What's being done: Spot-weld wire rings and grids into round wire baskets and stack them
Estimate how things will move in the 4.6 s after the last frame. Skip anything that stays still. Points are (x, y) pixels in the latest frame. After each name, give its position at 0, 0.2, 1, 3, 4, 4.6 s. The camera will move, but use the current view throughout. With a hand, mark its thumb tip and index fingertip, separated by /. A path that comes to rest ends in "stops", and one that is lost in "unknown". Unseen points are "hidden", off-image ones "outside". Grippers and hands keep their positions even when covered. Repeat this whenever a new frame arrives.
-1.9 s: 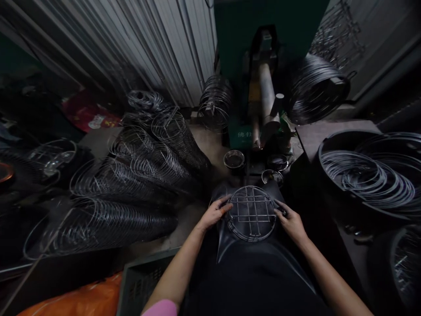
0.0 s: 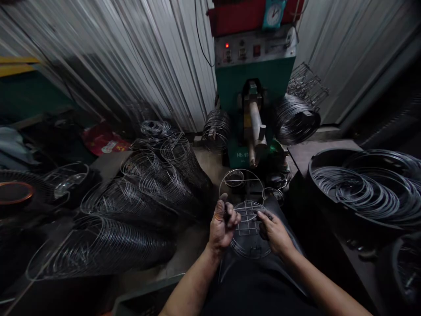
round wire grid basket: (249, 228) (249, 228) (251, 225) (251, 225) (248, 238) (257, 193)
thin wire ring: (241, 195) (245, 197) (253, 219) (251, 224) hidden hidden
left hand: (221, 202)/(228, 194) (220, 205)/(235, 196) (234, 212)/(234, 204) (239, 213)/(229, 198) (244, 234)/(241, 206) (255, 207)/(254, 185)

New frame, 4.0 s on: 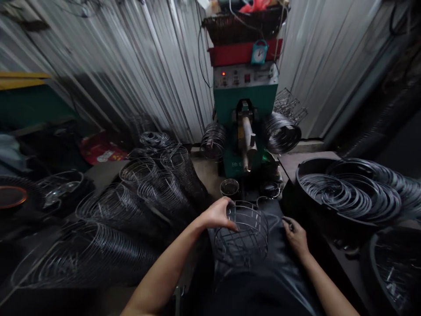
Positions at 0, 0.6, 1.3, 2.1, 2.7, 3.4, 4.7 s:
round wire grid basket: (242, 232) (250, 193) (250, 187) (249, 179) (246, 179) (246, 178) (246, 188)
left hand: (239, 228)/(235, 205) (249, 206)/(247, 186) (250, 200)/(247, 182) (247, 188)/(244, 172) (247, 180)/(242, 168) (247, 174)/(241, 163) (240, 201)/(230, 177)
right hand: (282, 220)/(281, 218) (259, 201)/(258, 198) (255, 194)/(250, 193) (252, 185)/(246, 185) (254, 179)/(249, 174) (256, 171)/(253, 172) (281, 197)/(280, 197)

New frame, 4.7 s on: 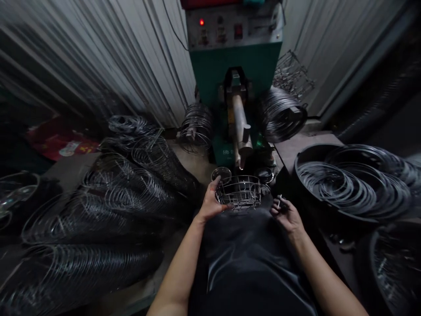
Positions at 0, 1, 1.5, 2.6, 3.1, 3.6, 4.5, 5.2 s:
round wire grid basket: (239, 193) (244, 199) (242, 192) (240, 181) (240, 173) (235, 173) (241, 196) (241, 184)
left hand: (233, 206)/(220, 176) (241, 207)/(239, 185) (239, 201)/(235, 179) (241, 182)/(236, 166) (238, 173)/(231, 159) (231, 185)/(214, 168) (236, 205)/(236, 184) (238, 191)/(236, 171)
right hand: (280, 198)/(279, 197) (251, 201)/(246, 201) (248, 197)/(242, 195) (248, 179)/(246, 170) (266, 196)/(266, 195) (272, 206)/(271, 203) (247, 203)/(241, 197) (246, 187)/(240, 187)

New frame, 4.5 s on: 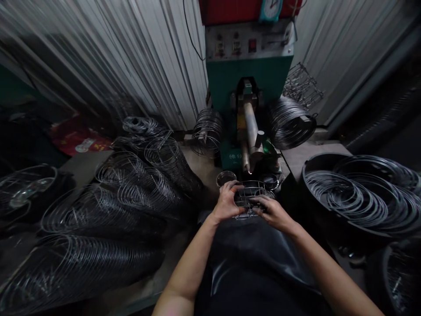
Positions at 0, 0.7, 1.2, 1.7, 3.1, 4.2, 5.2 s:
round wire grid basket: (249, 200) (249, 188) (249, 188) (247, 186) (248, 193) (256, 199) (250, 187)
left hand: (244, 209)/(244, 188) (246, 195)/(245, 175) (246, 194)/(244, 174) (246, 186)/(243, 169) (243, 206)/(229, 180) (252, 210)/(249, 183) unknown
right hand: (255, 208)/(249, 202) (254, 191)/(248, 192) (256, 189)/(249, 189) (257, 185)/(254, 179) (279, 220)/(276, 218) (259, 211)/(253, 206) (253, 192)/(249, 192)

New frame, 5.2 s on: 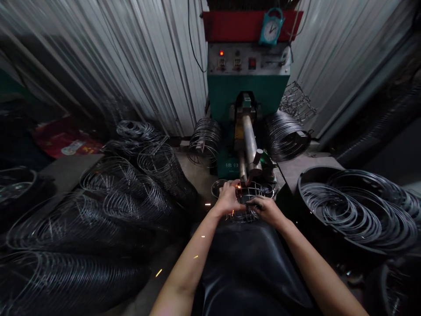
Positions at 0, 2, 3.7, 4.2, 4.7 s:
round wire grid basket: (247, 200) (242, 188) (257, 230) (250, 233) (246, 218)
right hand: (250, 205)/(246, 206) (276, 233)/(275, 228) (279, 254)/(276, 241) (260, 233)/(255, 232) (251, 225)/(244, 222)

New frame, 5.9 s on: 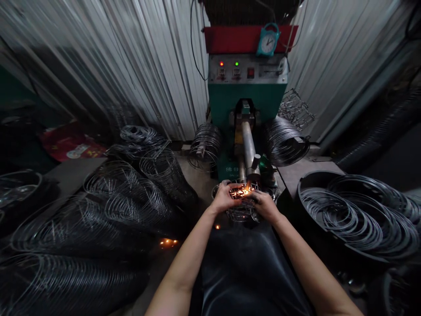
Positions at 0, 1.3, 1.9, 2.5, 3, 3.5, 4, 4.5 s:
round wire grid basket: (243, 202) hidden (238, 217) (245, 217) (246, 208) (244, 203) (243, 192) (247, 202)
right hand: (249, 200)/(244, 197) (272, 246)/(272, 243) unknown

